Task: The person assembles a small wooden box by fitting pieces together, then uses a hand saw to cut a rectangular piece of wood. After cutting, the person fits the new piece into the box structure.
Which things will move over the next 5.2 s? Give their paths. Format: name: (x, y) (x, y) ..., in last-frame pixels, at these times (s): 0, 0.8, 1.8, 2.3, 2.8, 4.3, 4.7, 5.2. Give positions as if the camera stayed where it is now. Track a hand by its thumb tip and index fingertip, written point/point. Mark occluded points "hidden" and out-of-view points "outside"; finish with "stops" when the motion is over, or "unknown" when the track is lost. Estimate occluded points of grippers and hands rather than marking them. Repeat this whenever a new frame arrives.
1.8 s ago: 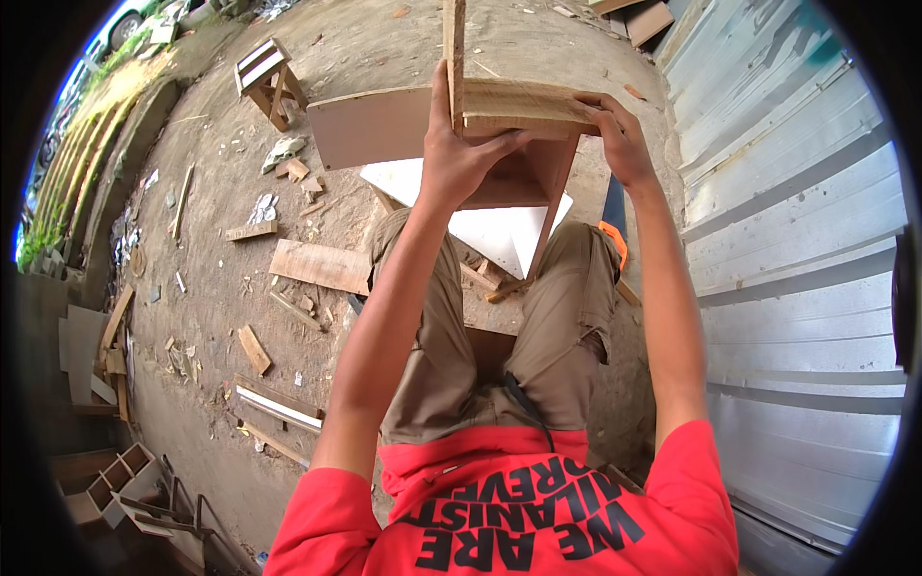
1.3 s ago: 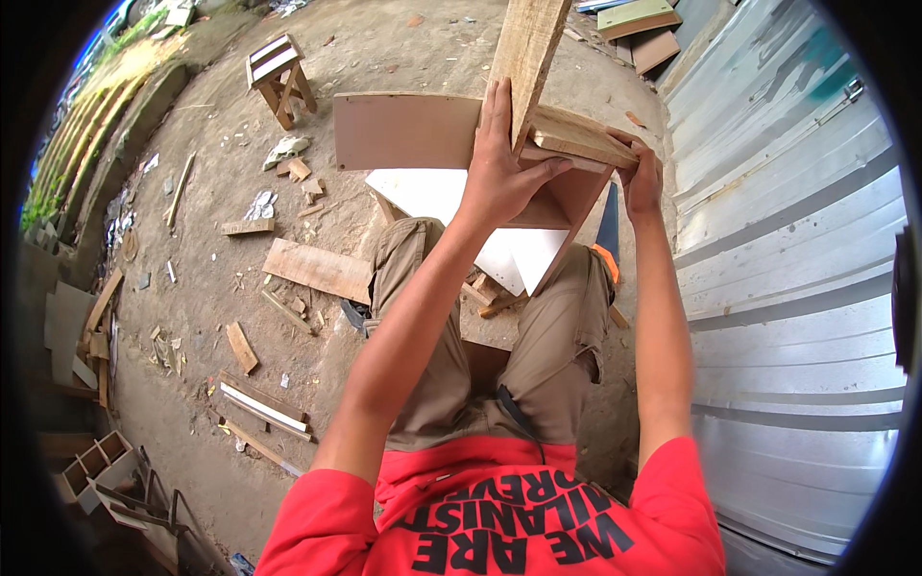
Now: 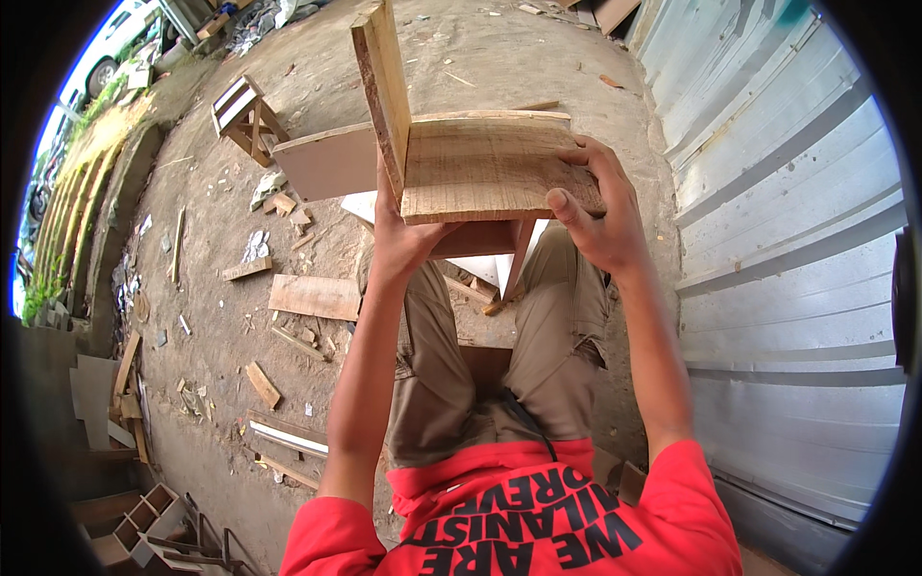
partly assembled wooden box: (473, 235) (499, 184) (463, 160) (464, 153) (468, 156) (473, 147) (476, 146) (448, 147)
rectangular rough wooden board: (493, 170) (521, 123) hidden hidden hidden hidden hidden (543, 71)
left hand: (470, 217)/(399, 141) (506, 141)/(415, 77) (449, 108)/(406, 70) (422, 128)/(396, 71) (427, 132)/(394, 76) (422, 128)/(389, 69) (428, 126)/(399, 68) (403, 134)/(383, 86)
right hand: (545, 193)/(567, 157) (583, 118)/(568, 113) (541, 105)/(522, 82) (553, 102)/(519, 82) (561, 111)/(526, 91) (525, 103)/(521, 83) (518, 103)/(529, 80) (590, 100)/(592, 96)

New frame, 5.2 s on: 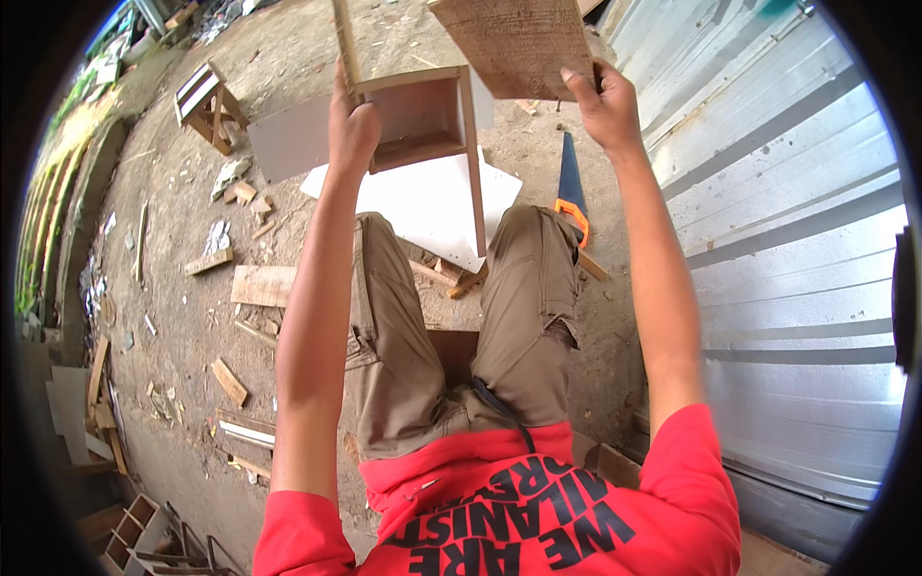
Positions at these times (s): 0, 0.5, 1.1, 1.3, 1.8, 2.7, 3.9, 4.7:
partly assembled wooden box: (413, 121) (401, 144) (399, 142) (400, 141) (386, 151) (374, 180) (396, 162) (279, 207)
rectangular rough wooden board: (516, 43) (513, 68) (511, 73) (508, 74) (492, 83) (466, 120) (371, 269) (334, 301)
left hand: (367, 108)/(348, 59) (361, 144)/(348, 109) (359, 147)/(349, 115) (359, 146)/(350, 115) (362, 147)/(346, 117) (368, 143)/(352, 129) (309, 251)/(323, 248) (257, 303)/(279, 290)
right hand: (564, 72)/(565, 70) (570, 101)/(566, 96) (574, 103)/(573, 80) (573, 106)/(571, 84) (555, 119)/(549, 91) (542, 145)/(537, 115) (480, 210)/(477, 195) (403, 245)/(393, 239)

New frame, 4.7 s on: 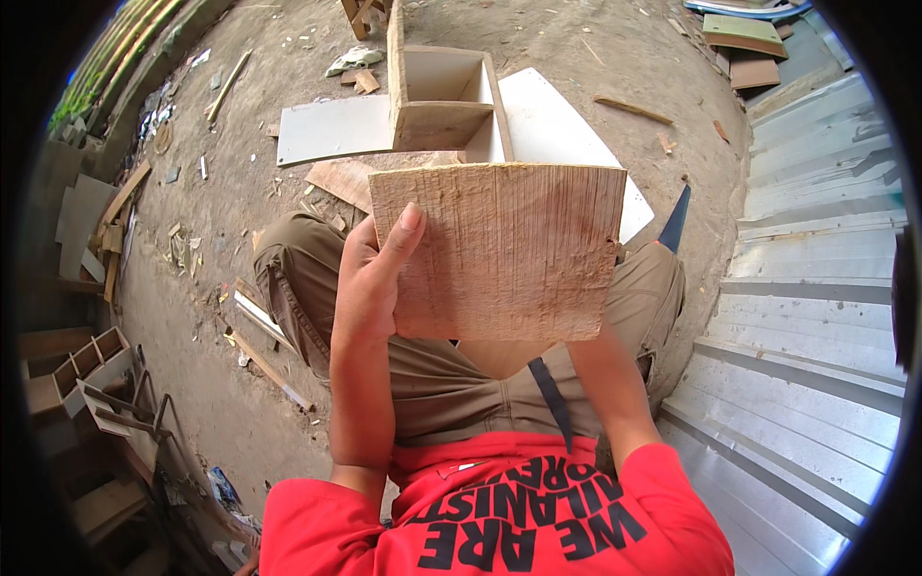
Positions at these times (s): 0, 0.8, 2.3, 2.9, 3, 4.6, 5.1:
partly assembled wooden box: (439, 115) (383, 160) (353, 142) stops
rectangular rough wooden board: (498, 251) (486, 251) (583, 264) (577, 268) (572, 272) (604, 244) (608, 246)
left hand: (411, 209)/(430, 205) (402, 210)/(423, 205) (569, 246)/(562, 191) (571, 248)/(552, 203) (572, 247)/(547, 212) (615, 227)/(618, 210) (617, 233)/(622, 216)
right hand: (543, 219)/(531, 207) (512, 233)/(492, 228) (640, 263)/(644, 228) (634, 265)/(639, 230) (630, 265)/(634, 232) (627, 274)/(647, 269) (626, 271)/(648, 264)

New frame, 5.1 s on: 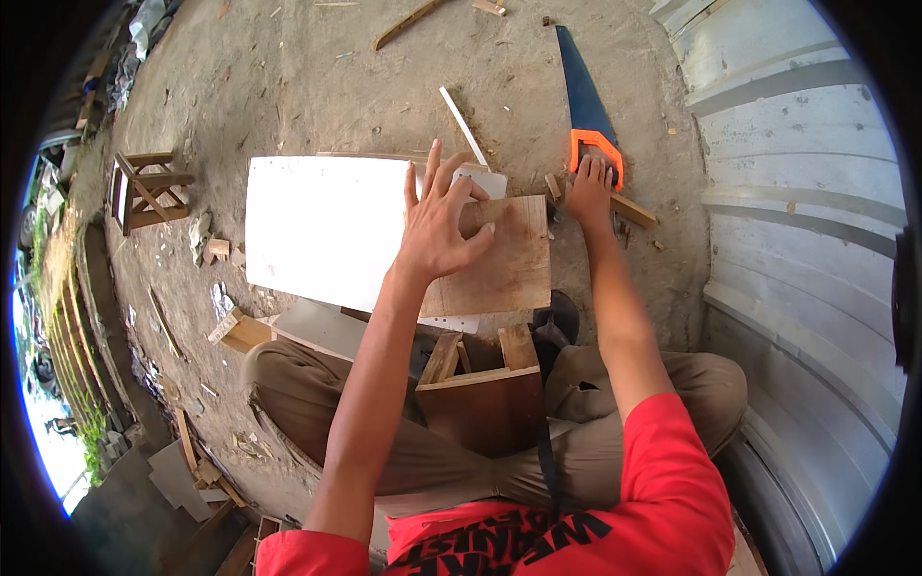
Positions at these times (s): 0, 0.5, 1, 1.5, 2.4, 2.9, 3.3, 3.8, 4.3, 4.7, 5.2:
rectangular rough wooden board: (486, 258) (492, 249) (495, 240) (499, 244) (498, 247) (495, 245) (498, 245) (495, 245) (492, 237) (498, 244) (504, 254)
hand saw with orange handle: (586, 109) (626, 130) (503, 371) (504, 379) (492, 400) (491, 391) (496, 400) (492, 406) (493, 410) (510, 400) (507, 401)
left hand: (485, 231)/(477, 199) (493, 220)/(483, 190) (493, 206)/(481, 174) (501, 212)/(489, 180) (502, 216)/(485, 180) (502, 215)/(484, 178) (502, 216)/(487, 178) (504, 212)/(487, 178) (486, 200)/(473, 164) (500, 212)/(485, 169) (503, 226)/(505, 188)
right hand: (571, 182)/(590, 156) (629, 170)/(630, 174) (507, 389)/(516, 393) (502, 394)/(508, 389) (493, 404)/(501, 409) (490, 405)/(497, 407) (496, 411)/(503, 415) (495, 414)/(502, 418) (495, 416)/(501, 422) (518, 417)/(519, 417) (521, 428)/(521, 427)

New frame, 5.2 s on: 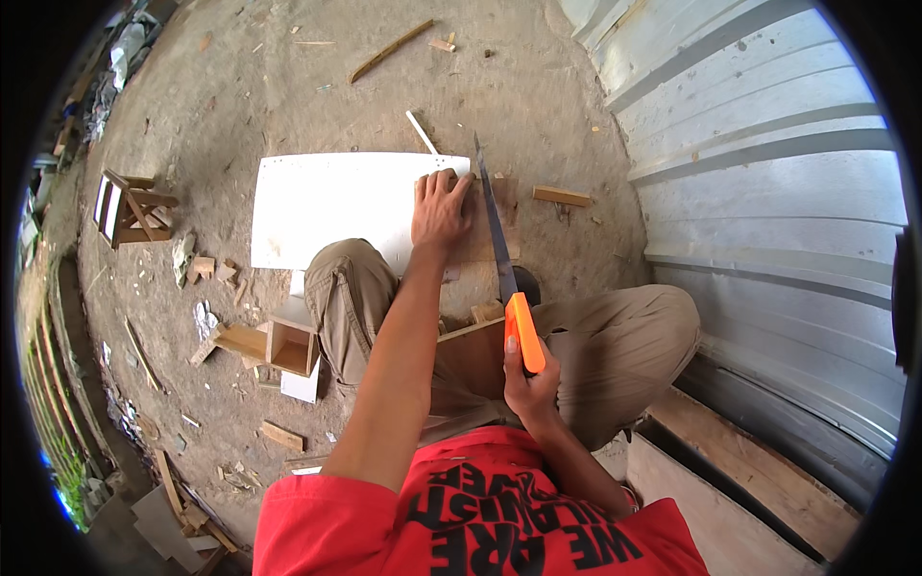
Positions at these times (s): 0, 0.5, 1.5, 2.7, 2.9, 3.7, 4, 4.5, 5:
right hand: (509, 342)/(509, 347) (509, 330)/(511, 342) (502, 327)/(503, 335) (501, 319)/(500, 314) (499, 318)/(499, 317) (492, 339)/(495, 340) (506, 321)/(505, 328) (507, 338)/(508, 349) (501, 345)/(507, 360)

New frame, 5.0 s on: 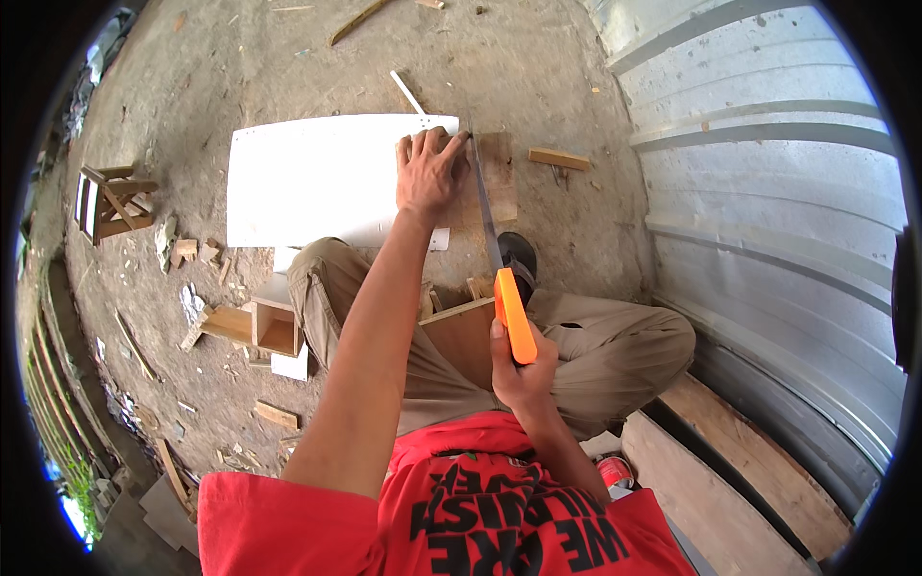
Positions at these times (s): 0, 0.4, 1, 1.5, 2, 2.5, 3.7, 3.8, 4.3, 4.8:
hand saw with orange handle: (488, 228) (491, 232) (491, 205) (492, 215) (496, 217) (490, 239) (486, 209) (486, 221) (491, 237) (487, 190)
right hand: (496, 325)/(502, 341) (501, 328)/(502, 334) (499, 303)/(502, 310) (502, 310)/(500, 317) (505, 318)/(507, 324) (489, 326)/(495, 345) (484, 300)/(490, 316) (485, 310)/(490, 324) (491, 317)/(496, 333) (489, 293)/(494, 308)

